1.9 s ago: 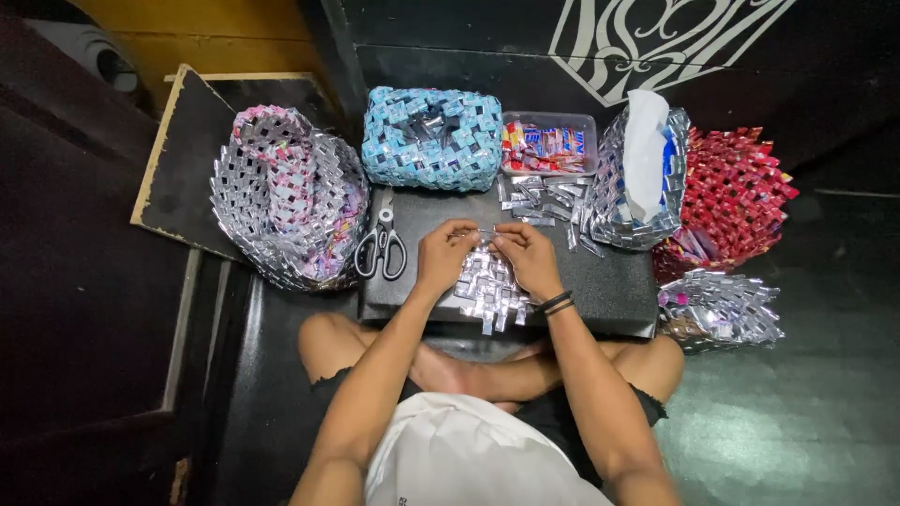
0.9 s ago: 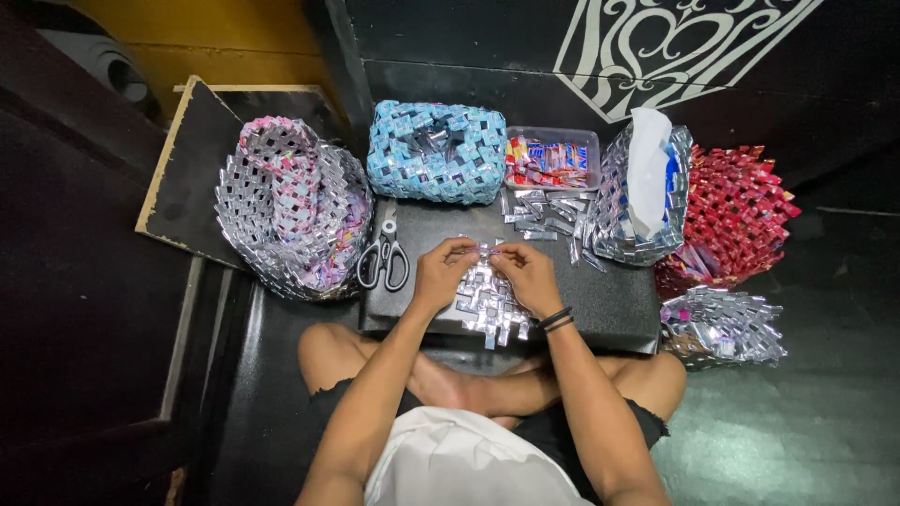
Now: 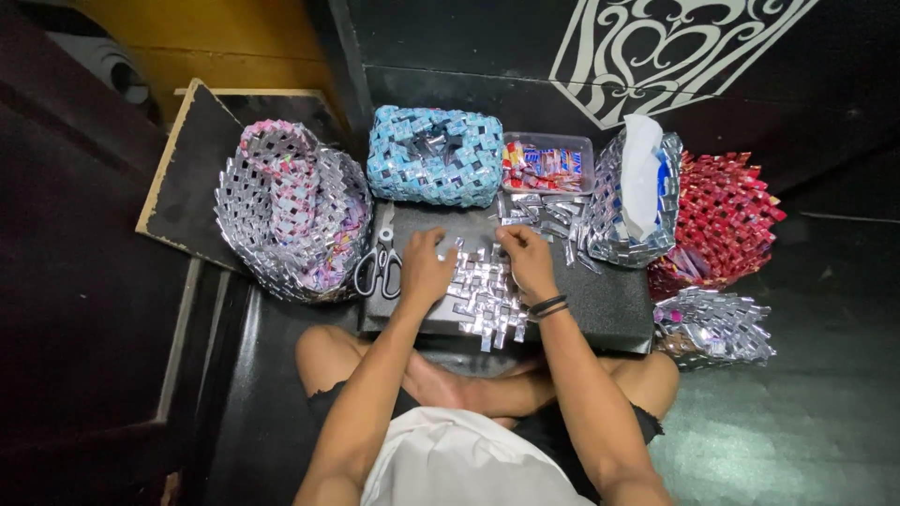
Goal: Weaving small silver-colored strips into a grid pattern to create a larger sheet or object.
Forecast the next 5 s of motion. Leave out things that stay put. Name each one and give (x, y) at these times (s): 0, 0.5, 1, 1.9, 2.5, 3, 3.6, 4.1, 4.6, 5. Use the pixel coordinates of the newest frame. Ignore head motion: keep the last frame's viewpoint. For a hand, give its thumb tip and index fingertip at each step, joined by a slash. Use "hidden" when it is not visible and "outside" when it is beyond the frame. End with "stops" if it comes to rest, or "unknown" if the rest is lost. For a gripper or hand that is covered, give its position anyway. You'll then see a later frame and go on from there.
folded silver strip: (498, 233) (490, 249) (478, 250) (476, 247) (479, 246) (478, 247) stops
left hand: (455, 251)/(443, 234) (474, 259)/(465, 252) (474, 253)/(462, 247) (480, 268)/(472, 246) (475, 261)/(471, 254) (480, 248)/(476, 243) (486, 243)/(481, 245) (486, 242)/(481, 241) (476, 244)/(474, 243) (474, 243)/(474, 244)
right hand: (499, 235)/(497, 235) (502, 242)/(502, 242) (491, 250)/(496, 250) (484, 256)/(486, 248) (487, 254)/(487, 246) (478, 265)/(484, 248) (478, 268)/(478, 262) (474, 264)/(475, 266) (476, 266)/(475, 271) (475, 268)/(475, 275)

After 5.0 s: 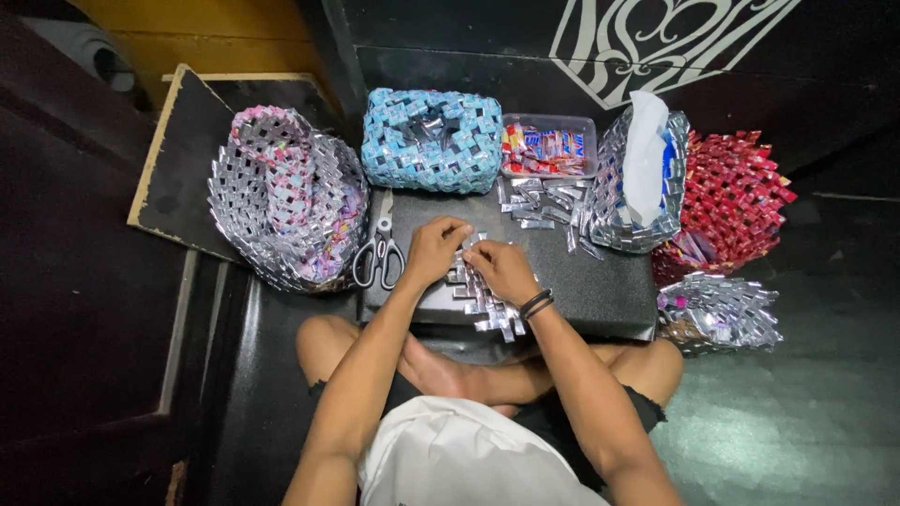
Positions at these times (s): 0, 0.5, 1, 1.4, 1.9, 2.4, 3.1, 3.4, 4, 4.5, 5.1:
left hand: (469, 230)/(469, 232) (463, 248)/(462, 245) (465, 260)/(467, 255) (462, 255)/(466, 250) (460, 243)/(464, 240) (461, 244)/(464, 242) (464, 247)/(461, 246) (464, 250)/(466, 246) (471, 252)/(469, 244) (469, 256)/(467, 232) (472, 259)/(469, 240)
right hand: (470, 256)/(471, 263) (477, 252)/(474, 249) (487, 246)/(479, 232) (475, 251)/(478, 242) (481, 244)/(477, 241) (478, 246)/(474, 248) (478, 252)/(486, 244) (480, 263)/(480, 237) (480, 262)/(483, 233) (476, 250)/(476, 246) (479, 249)/(483, 239)

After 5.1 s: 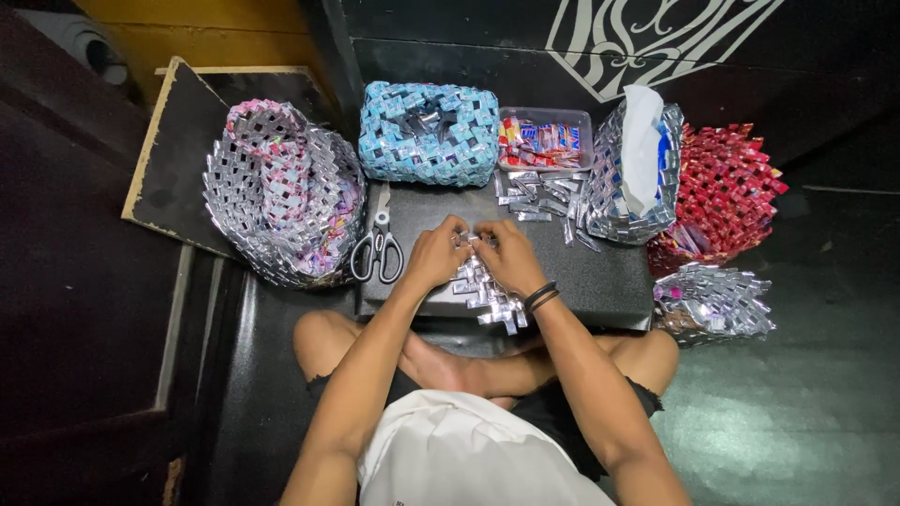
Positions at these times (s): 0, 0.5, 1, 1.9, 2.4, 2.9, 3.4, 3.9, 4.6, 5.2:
folded silver strip: hidden hidden hidden hidden (522, 229) (508, 223) (490, 209) (479, 223) (468, 229) (481, 214)
left hand: (468, 254)/(464, 234) (468, 244)/(462, 230) (474, 224)/(474, 216) (474, 249)/(464, 234) (473, 248)/(470, 239) (478, 244)/(474, 238) (479, 239)/(472, 241) (476, 240)/(471, 239) (472, 240)/(470, 233) (472, 236)/(469, 231)
right hand: (475, 243)/(479, 234) (483, 239)/(479, 238) (484, 244)/(482, 241) (517, 232)/(521, 221) (527, 236)/(536, 234) (509, 229)/(514, 224) (500, 215)/(503, 209) (495, 223)/(496, 216) (482, 235)/(481, 233) (492, 222)/(492, 217)

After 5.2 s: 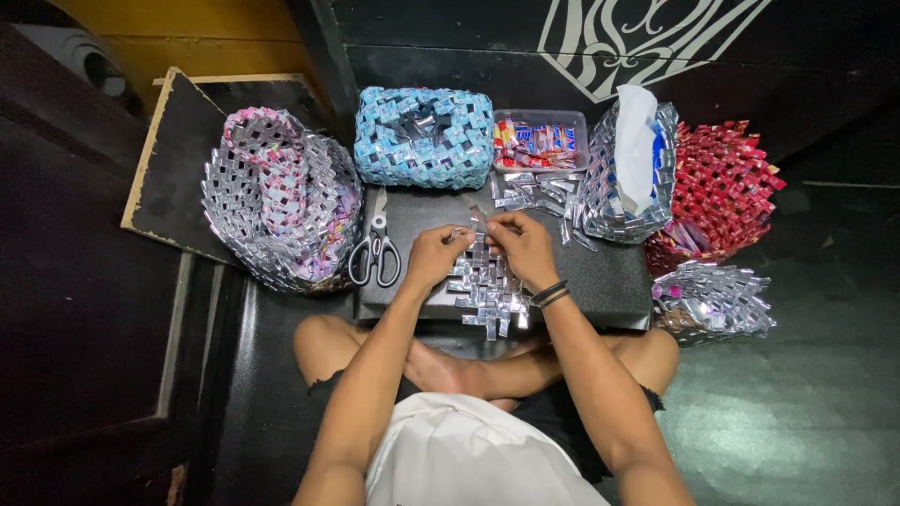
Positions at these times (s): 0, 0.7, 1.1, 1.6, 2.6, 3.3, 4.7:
folded silver strip: (480, 219) (468, 227) (472, 232) stops
right hand: (491, 227)/(491, 222) (479, 230)/(473, 220) (487, 247)/(478, 218) (479, 252)/(481, 236) (476, 256)/(487, 236) (476, 254)/(481, 243) (490, 240)/(486, 241)

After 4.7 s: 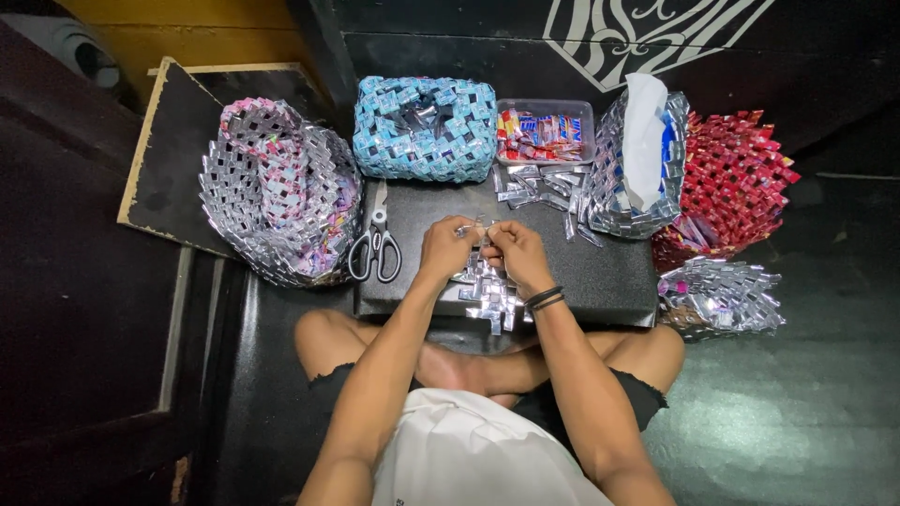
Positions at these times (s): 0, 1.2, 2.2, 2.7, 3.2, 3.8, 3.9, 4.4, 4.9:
right hand: (493, 233)/(489, 233) (488, 241)/(498, 217) (486, 247)/(491, 216) (486, 247)/(493, 221) (486, 243)/(487, 238) (488, 244)/(495, 223) (483, 248)/(485, 230) (485, 250)/(482, 234) (491, 240)/(487, 240)

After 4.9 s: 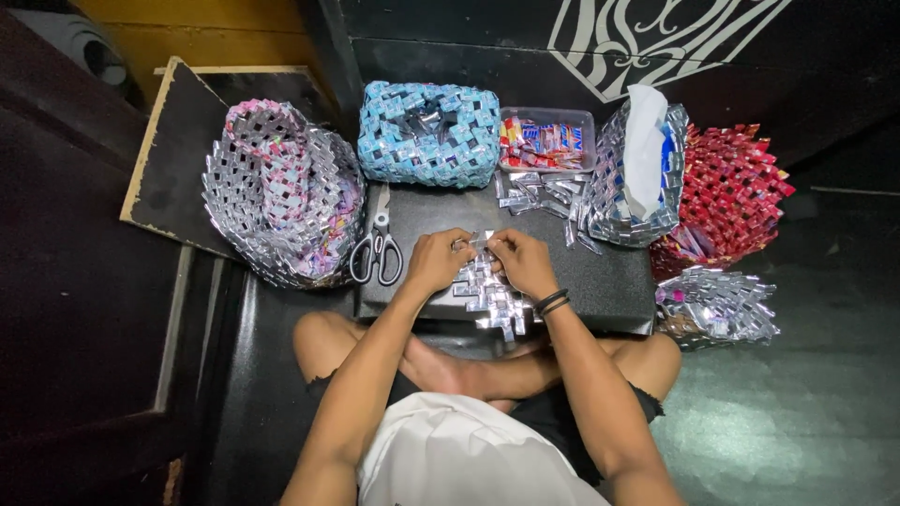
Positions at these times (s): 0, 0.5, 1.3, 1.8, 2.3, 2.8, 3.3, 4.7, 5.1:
woven silver sheet: (489, 285) (490, 284) (484, 279) (480, 267) (480, 267) (480, 267) (480, 267) (480, 267) (484, 278)
folded silver strip: hidden hidden hidden hidden (558, 201) (512, 227) (511, 238) (515, 209) (507, 223)
left hand: (469, 254)/(469, 244) (469, 236)/(470, 238) (495, 273)/(490, 243) (484, 266)/(477, 242) (474, 256)/(472, 239) (504, 235)/(502, 222) (500, 244)/(500, 232) (463, 217)/(454, 192) (469, 244)/(463, 229)
right hand: (493, 246)/(489, 246) (494, 244)/(488, 245) (512, 244)/(512, 238) (546, 228)/(544, 222) (558, 210)/(564, 199) (518, 240)/(522, 218) (522, 244)/(519, 235) (521, 223)/(517, 221) (509, 234)/(512, 225)

